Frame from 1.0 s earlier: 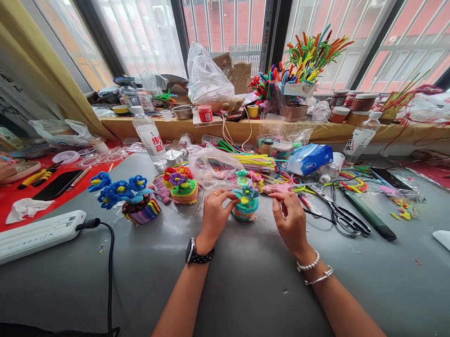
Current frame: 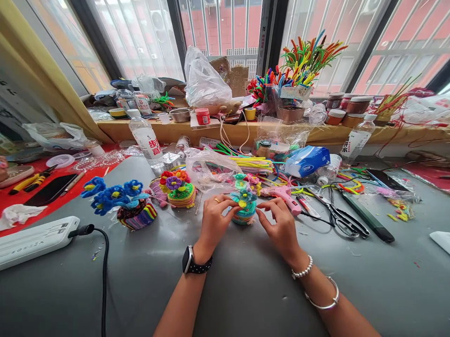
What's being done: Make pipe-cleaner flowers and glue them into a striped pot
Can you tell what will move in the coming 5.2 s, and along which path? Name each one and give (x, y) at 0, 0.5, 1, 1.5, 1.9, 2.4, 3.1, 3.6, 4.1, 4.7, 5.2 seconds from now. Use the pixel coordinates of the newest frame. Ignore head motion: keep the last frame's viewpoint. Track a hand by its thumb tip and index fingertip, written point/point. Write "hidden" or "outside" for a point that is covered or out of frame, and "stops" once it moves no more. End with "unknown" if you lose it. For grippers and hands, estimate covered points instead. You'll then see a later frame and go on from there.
left hand: (240, 208)/(239, 208) (241, 207)/(241, 208) (242, 210)/(246, 212) (236, 204)/(240, 208) (229, 200)/(236, 205) (228, 199)/(235, 205) (229, 200)/(235, 207) (235, 207)/(231, 204) (249, 218)/(227, 183) (249, 219)/(230, 183) (249, 219)/(232, 183)
right hand: (259, 211)/(257, 207) (246, 211)/(245, 208) (248, 212)/(244, 210) (249, 209)/(246, 207) (248, 208)/(247, 207) (245, 210)/(245, 209) (254, 209)/(254, 208) (254, 206)/(252, 206) (253, 205)/(251, 206) (257, 200)/(257, 200) (254, 195)/(254, 200)

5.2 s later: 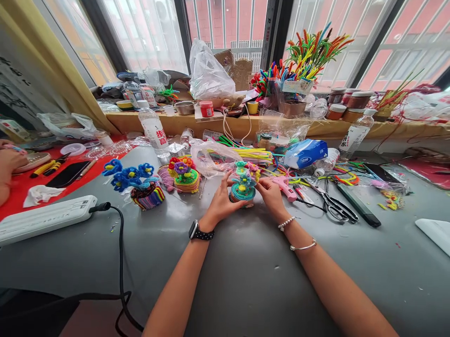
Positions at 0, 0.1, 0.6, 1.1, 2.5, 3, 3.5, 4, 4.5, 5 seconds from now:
left hand: (248, 202)/(233, 170) (248, 203)/(233, 170) (248, 202)/(235, 172) (248, 203)/(233, 173) (222, 175)/(227, 175) (223, 169)/(224, 167) (225, 171)/(224, 170) (218, 165)/(222, 161) (216, 167)/(215, 164) (213, 168)/(212, 169)
right hand: (253, 182)/(253, 187) (252, 182)/(252, 187) (252, 181)/(252, 186) (266, 177)/(260, 179) (265, 195)/(257, 190) (265, 196)/(256, 193) stops

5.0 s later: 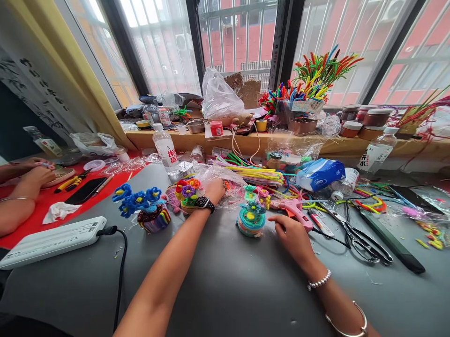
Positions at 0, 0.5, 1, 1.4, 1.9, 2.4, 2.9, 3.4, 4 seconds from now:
left hand: (221, 187)/(220, 187) (222, 181)/(224, 176) (224, 185)/(224, 183) (220, 185)/(221, 183) (222, 181)/(224, 178) (225, 184)/(223, 189) (243, 207)/(240, 210) stops

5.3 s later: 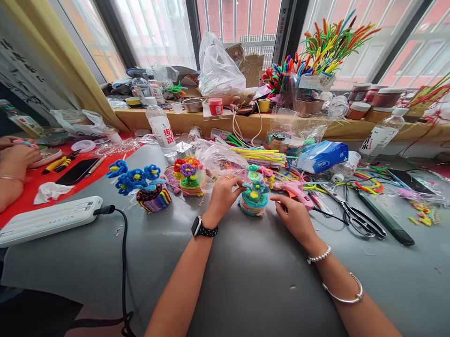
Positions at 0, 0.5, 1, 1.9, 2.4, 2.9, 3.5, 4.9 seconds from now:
teal striped pot with pipe-cleaner flowers: (255, 194) (255, 194) (255, 194) (253, 195) (256, 198) (260, 197) stops
left hand: (246, 188)/(244, 187) (244, 187)/(244, 186) (243, 186)/(244, 186) (240, 185)/(242, 187) (239, 181)/(239, 186) (241, 185)/(240, 190) (245, 194)/(243, 198) (249, 190)/(252, 192)
right hand: (278, 204)/(269, 199) (276, 205)/(269, 201) (276, 205)/(269, 200) (258, 215)/(260, 197) (256, 216)/(262, 194) (256, 218)/(263, 189) (266, 214)/(263, 192) (264, 215)/(267, 189)

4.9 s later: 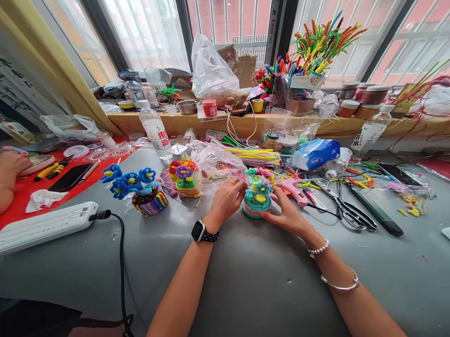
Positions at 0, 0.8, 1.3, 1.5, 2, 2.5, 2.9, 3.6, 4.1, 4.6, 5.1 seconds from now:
left hand: (245, 190)/(248, 191) (247, 191)/(251, 191) (246, 190)/(249, 191) (247, 190)/(249, 190) (247, 191)/(251, 192) (247, 191)/(251, 187) (247, 192)/(250, 180) (246, 192)/(248, 181) (246, 193)/(247, 192) (250, 194)/(249, 196) (250, 195)/(248, 196)
right hand: (260, 214)/(263, 188) (259, 216)/(262, 188) (258, 217)/(260, 190) (258, 217)/(261, 191) (257, 218)/(260, 191) (257, 219)/(260, 190) (257, 219)/(260, 190) (257, 219)/(259, 193) stops

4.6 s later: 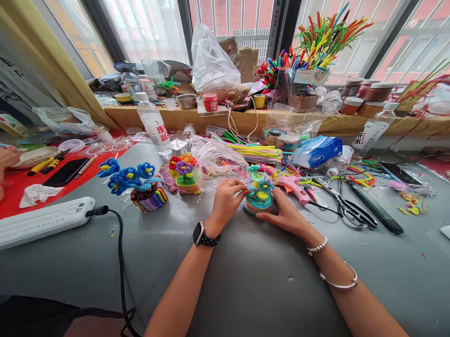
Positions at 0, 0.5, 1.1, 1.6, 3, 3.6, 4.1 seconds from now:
left hand: (251, 190)/(250, 193) (251, 191)/(249, 193) (255, 197)/(253, 199) (256, 197)/(253, 201) (259, 203)/(260, 202) (258, 202)/(260, 200) (256, 199)/(257, 200)

